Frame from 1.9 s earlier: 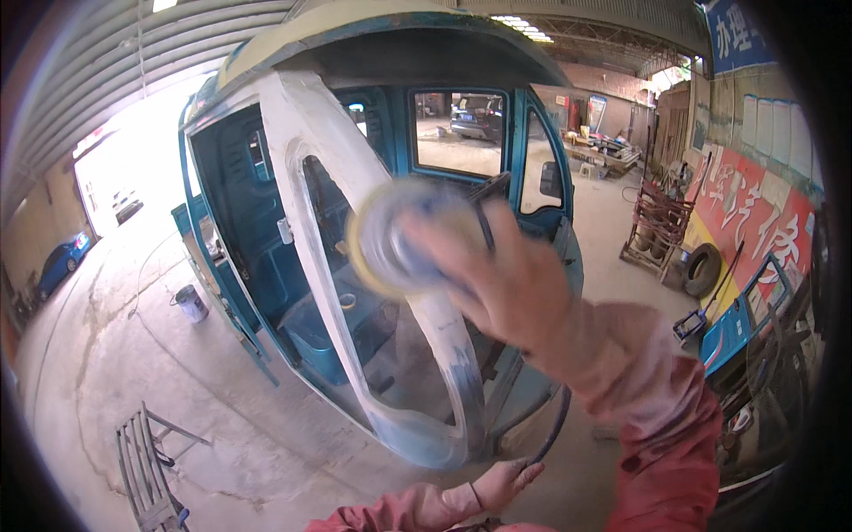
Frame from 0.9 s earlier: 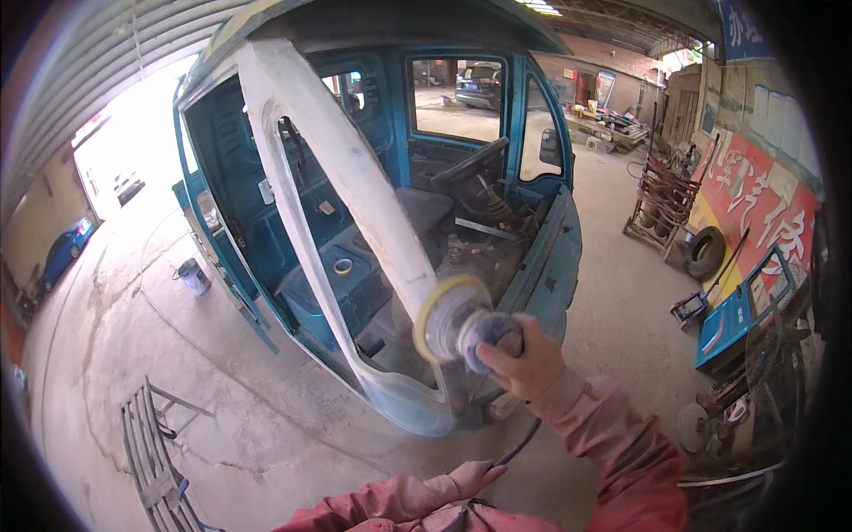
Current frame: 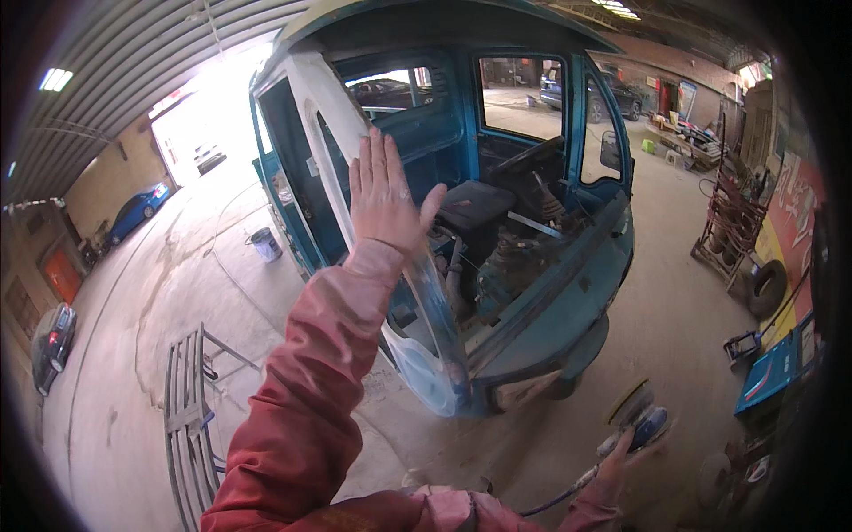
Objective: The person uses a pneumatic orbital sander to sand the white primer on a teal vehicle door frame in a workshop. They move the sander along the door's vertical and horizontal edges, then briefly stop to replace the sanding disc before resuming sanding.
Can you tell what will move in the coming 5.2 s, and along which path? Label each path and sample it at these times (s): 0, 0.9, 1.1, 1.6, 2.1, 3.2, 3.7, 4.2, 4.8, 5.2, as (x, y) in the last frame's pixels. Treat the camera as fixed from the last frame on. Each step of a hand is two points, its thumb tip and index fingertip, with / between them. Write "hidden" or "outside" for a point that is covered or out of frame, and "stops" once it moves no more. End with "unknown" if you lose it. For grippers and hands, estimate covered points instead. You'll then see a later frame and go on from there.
pneumatic orbital sander with yellow pad: (638, 416) (618, 409) (619, 409) (611, 408) (607, 419) (579, 430) (583, 427) (525, 405) (504, 425) (565, 439)
dark blue air hose: (546, 505) (554, 497) (556, 492) hidden hidden hidden (497, 510) (443, 459) (431, 457) (479, 473)
left hand: (439, 190)/(387, 138) (472, 306)/(434, 266) (469, 303)/(431, 261) (419, 187)/(350, 142) (430, 208)/(377, 144) (463, 317)/(441, 254) (487, 454)/(494, 421) (443, 461)/(452, 474) (432, 461)/(443, 457) (477, 478)/(484, 474)
right hand: (634, 429)/(671, 423) (615, 422)/(651, 413) (617, 424)/(653, 412) (605, 419)/(655, 411) (598, 421)/(640, 412) (566, 452)/(615, 426) (572, 440)/(608, 427) (503, 415)/(556, 419) (485, 431)/(533, 453) (550, 450)/(592, 456)

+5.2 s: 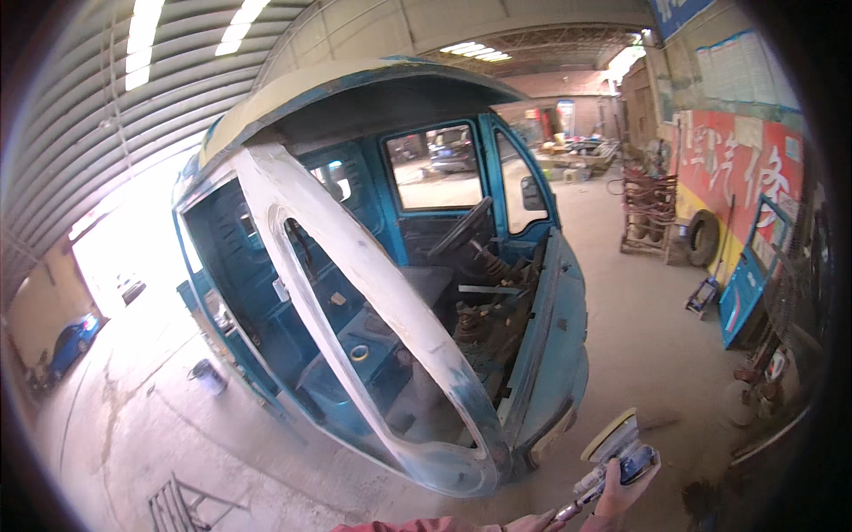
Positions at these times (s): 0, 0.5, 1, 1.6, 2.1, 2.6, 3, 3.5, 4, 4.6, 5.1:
pneumatic orbital sander with yellow pad: (622, 451) (621, 429) (599, 423) (571, 362) (522, 393) (520, 389) (520, 365) (516, 355) (503, 346) stops
dark blue air hose: (552, 523) (558, 514) (543, 510) (576, 453) (561, 478) hidden hidden hidden hidden hidden hidden
left hand: (555, 528)/(556, 521) (566, 516)/(571, 515) (551, 509)/(555, 499) (585, 454)/(579, 438) (561, 466)/(561, 469) (564, 461)/(560, 465) (564, 448)/(538, 458) (561, 435)/(535, 448) (556, 444)/(530, 458) (557, 427)/(534, 445) (563, 424)/(543, 449)
right hand: (616, 466)/(651, 448) (620, 437)/(634, 421) (594, 430)/(598, 418) (579, 381)/(586, 341) (544, 422)/(529, 360) (548, 410)/(504, 358) (554, 390)/(499, 337) (554, 381)/(490, 329) (537, 372)/(476, 320) (530, 368)/(465, 312) (535, 374)/(477, 315)

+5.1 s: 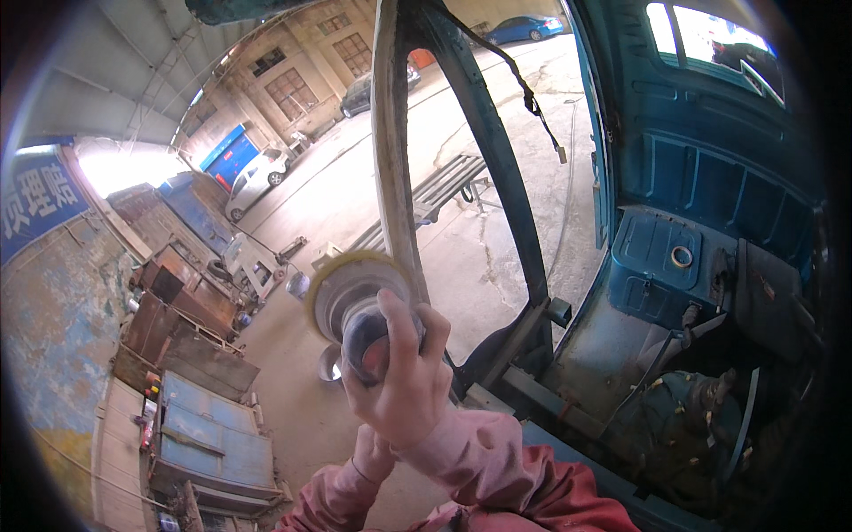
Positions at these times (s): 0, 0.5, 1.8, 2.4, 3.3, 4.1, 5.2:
pneumatic orbital sander with yellow pad: (367, 319) (365, 311) (341, 238) (331, 196) (319, 144) (317, 98) (319, 32)
dark blue air hose: hidden hidden hidden hidden (361, 412) (355, 389) (351, 348)
left hand: (379, 418)/(407, 414) (373, 422)/(401, 412) (339, 370)/(378, 372) (323, 343)/(368, 360) (315, 297)/(368, 282) (294, 252)/(363, 243) (282, 178)/(318, 221)
right hand: (352, 362)/(388, 292) (349, 356)/(384, 286) (314, 295)/(366, 198) (306, 256)/(354, 151) (295, 191)/(348, 89) (292, 135)/(343, 40) (297, 66)/outside

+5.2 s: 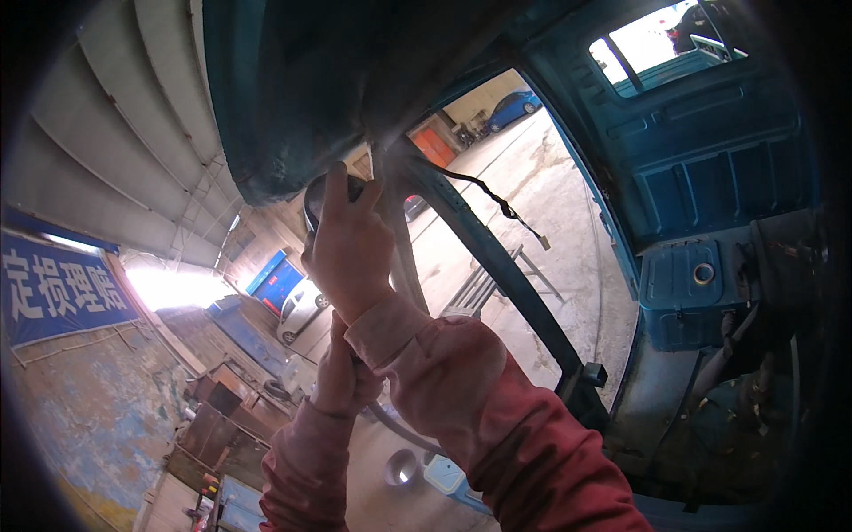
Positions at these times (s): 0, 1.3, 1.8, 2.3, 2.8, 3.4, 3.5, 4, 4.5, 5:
pneumatic orbital sander with yellow pad: (335, 206) (342, 244) (341, 305) (362, 305) (368, 321) (391, 377) (396, 387) (409, 433) (420, 448) (467, 459)
dark blue air hose: (397, 427) (404, 448) (414, 462) (423, 474) (427, 486) (441, 513) (443, 517) outside (472, 530) (494, 523)
left hand: (332, 310)/(362, 339) (348, 338)/(381, 342) (382, 415)/(409, 392) (381, 407)/(412, 392) (394, 418)/(423, 404) (445, 471)/(448, 454) (450, 481)/(452, 465) (448, 495)/(461, 504) (462, 505)/(474, 520) (490, 528)/(512, 529)
right hand: (327, 231)/(345, 162) (330, 262)/(353, 200) (331, 346)/(329, 283) (349, 341)/(358, 276) (355, 355)/(366, 293) (387, 406)/(402, 356) (393, 413)/(408, 368) (410, 448)/(431, 421) (420, 460)/(434, 453) (458, 476)/(485, 480)

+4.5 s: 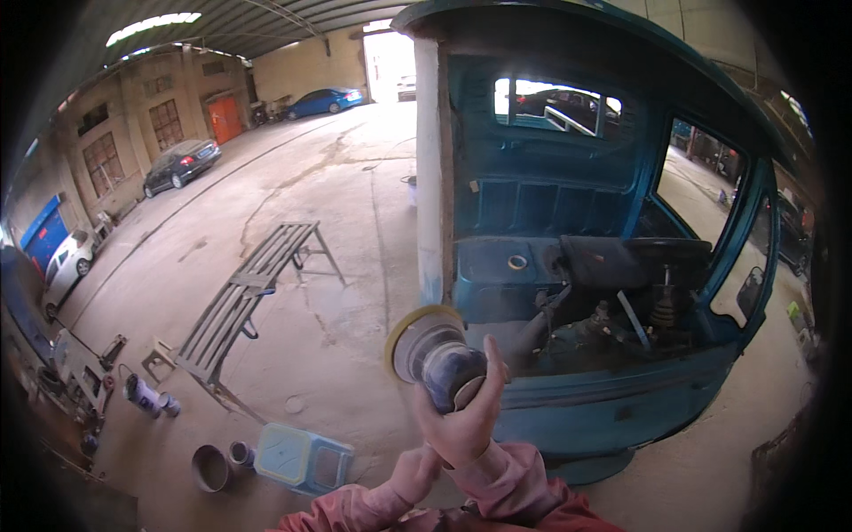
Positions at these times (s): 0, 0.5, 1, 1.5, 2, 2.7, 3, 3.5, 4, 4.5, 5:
pneumatic orbital sander with yellow pad: (438, 359) (497, 349) (468, 351) (477, 381) (471, 394) (448, 374) (460, 386) (441, 435) (432, 388) (435, 316) (419, 270)
dark blue air hose: (457, 468) (474, 450) (438, 442) (455, 460) (441, 457) (418, 439) (417, 441) (407, 410) (396, 427) (341, 310) (322, 293)
left hand: (431, 448)/(441, 464) (480, 452)/(491, 447) (444, 453)/(460, 447) (447, 472)/(459, 472) (428, 470)/(446, 465) (403, 448)/(427, 447) (405, 450)/(424, 449) (389, 369)/(397, 365) (378, 336)/(381, 339) (393, 348)/(393, 354) (395, 354)/(397, 360)
right hand: (422, 384)/(490, 340) (476, 382)/(551, 339) (444, 375)/(520, 349) (458, 402)/(527, 382) (446, 410)/(519, 405) (415, 382)/(481, 404) (433, 391)/(497, 416) (417, 420)/(446, 483) (421, 376)/(430, 423) (424, 307)/(443, 341) (414, 262)/(427, 273)

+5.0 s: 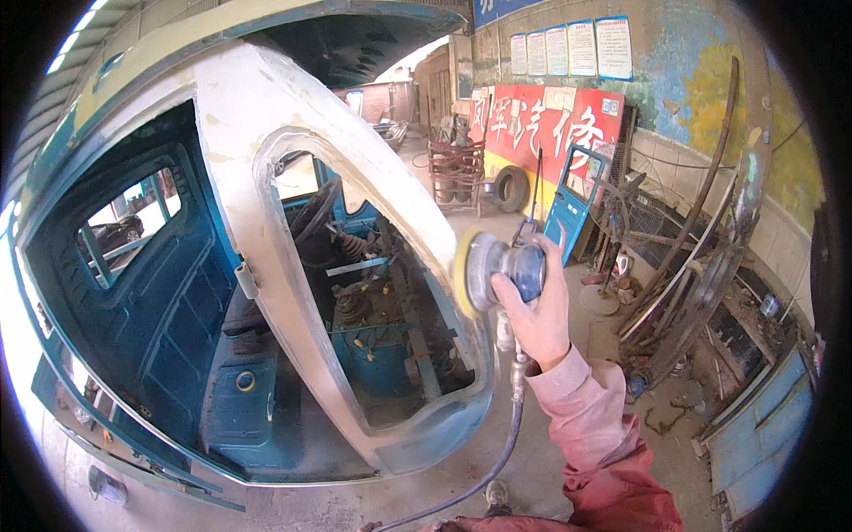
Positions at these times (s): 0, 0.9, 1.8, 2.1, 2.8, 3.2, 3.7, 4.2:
pneumatic orbital sander with yellow pad: (498, 271) (473, 235) (454, 215) (498, 274) (453, 193) (494, 259) (485, 237) (456, 204)
dark blue air hose: (487, 477) (490, 452) (480, 442) (496, 464) (482, 458) (520, 455) (543, 444) (528, 427)
left hand: (373, 520)/(379, 518) (375, 511)/(373, 504) (373, 505)/(371, 497) (374, 503)/(372, 494) (377, 501)/(375, 491) (375, 501)/(373, 491) (373, 502)/(370, 492) (371, 507)/(369, 496)
right hand: (495, 274)/(530, 232) (470, 258)/(514, 203) (459, 244)/(505, 187) (490, 276)/(530, 231) (451, 202)/(496, 150) (485, 255)/(521, 210) (482, 230)/(509, 194) (464, 217)/(495, 169)

